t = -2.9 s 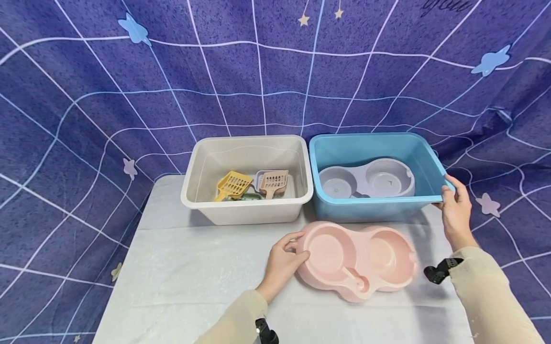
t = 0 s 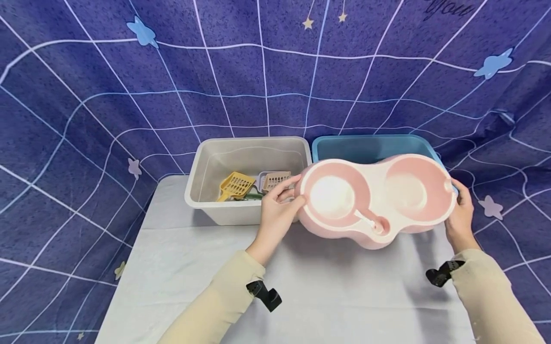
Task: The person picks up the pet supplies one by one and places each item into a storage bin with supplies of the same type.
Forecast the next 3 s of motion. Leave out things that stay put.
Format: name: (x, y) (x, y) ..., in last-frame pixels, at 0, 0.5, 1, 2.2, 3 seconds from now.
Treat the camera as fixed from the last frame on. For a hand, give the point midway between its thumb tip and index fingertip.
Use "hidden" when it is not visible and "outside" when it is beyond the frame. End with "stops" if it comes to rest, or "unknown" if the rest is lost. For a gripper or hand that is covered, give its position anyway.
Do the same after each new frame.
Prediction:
pink double pet bowl: (375, 198) (370, 180) (377, 170) (379, 163) (377, 170)
left hand: (296, 187) (298, 173) (311, 159) (324, 145) (330, 159)

